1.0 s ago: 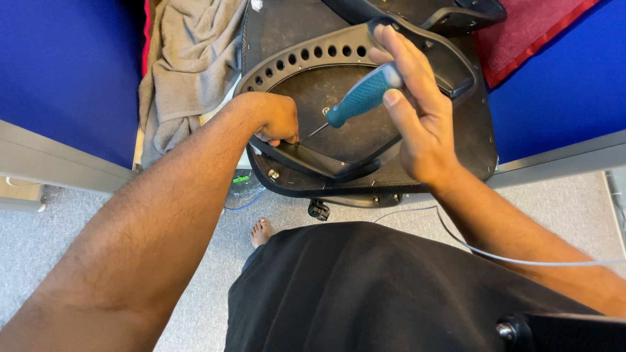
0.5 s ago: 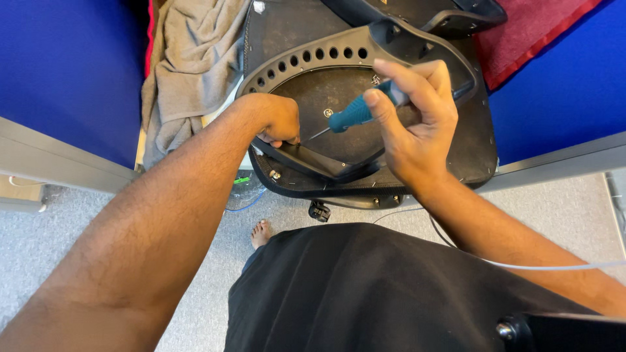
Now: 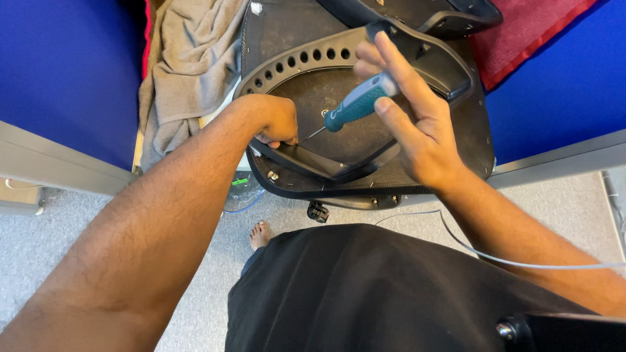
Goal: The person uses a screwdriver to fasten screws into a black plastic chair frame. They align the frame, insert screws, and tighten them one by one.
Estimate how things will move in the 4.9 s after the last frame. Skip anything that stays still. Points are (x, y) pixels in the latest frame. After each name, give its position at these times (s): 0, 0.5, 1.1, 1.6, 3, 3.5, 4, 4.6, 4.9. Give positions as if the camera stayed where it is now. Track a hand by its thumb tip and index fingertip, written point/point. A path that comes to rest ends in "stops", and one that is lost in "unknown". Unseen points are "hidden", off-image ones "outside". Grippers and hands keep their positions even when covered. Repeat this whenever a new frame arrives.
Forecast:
teal-handled screwdriver: (356, 105) (360, 114) (353, 104) (357, 102) (348, 95) (355, 95) (443, 59) (459, 126) (456, 138)
black plastic armrest frame with holes: (326, 61) (328, 62) (328, 60) (329, 61) (328, 60) (330, 57) (330, 59) (339, 60) (341, 59)
left hand: (292, 140)/(289, 146) (293, 139)/(290, 146) (295, 139)/(290, 146) (293, 138)/(293, 146) (292, 137)/(295, 142) (293, 136)/(297, 142) (298, 118)/(305, 119) (298, 81)/(286, 49) (372, 87)/(370, 77)
right hand: (368, 107)/(377, 62) (368, 93)/(377, 57) (361, 102)/(375, 38) (356, 100)/(373, 48) (349, 100)/(362, 27) (362, 85)/(378, 31) (471, 43)/(527, 11) (424, 93)/(429, 86) (424, 108)/(429, 100)

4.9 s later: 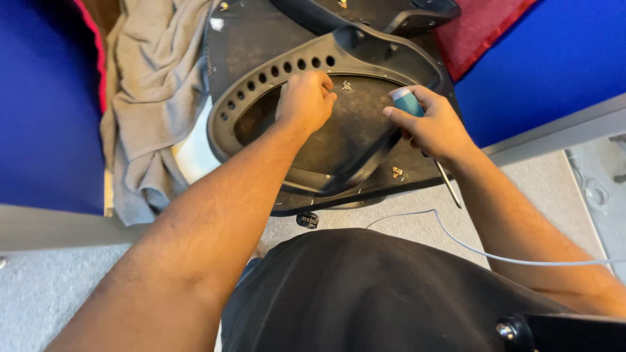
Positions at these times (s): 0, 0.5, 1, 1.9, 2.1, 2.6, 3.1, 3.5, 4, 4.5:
teal-handled screwdriver: (423, 139) (452, 143) (447, 144) (323, 113) (311, 114) (274, 115) (260, 120) (262, 119) (282, 131) (286, 104)
left hand: (334, 96)/(331, 86) (340, 86)/(336, 85) (331, 94)/(330, 77) (264, 88)/(262, 69) (251, 99)/(250, 80) (211, 91)/(199, 87) (211, 110)/(224, 115) stops
right hand: (388, 113)/(392, 104) (420, 111)/(424, 98) (416, 114)/(418, 99) (272, 101)/(274, 91) (262, 109)/(262, 99) (253, 129)/(255, 123) (244, 133)/(247, 120) (242, 134)/(243, 128) (241, 135)/(243, 127) (253, 83)/(240, 72)

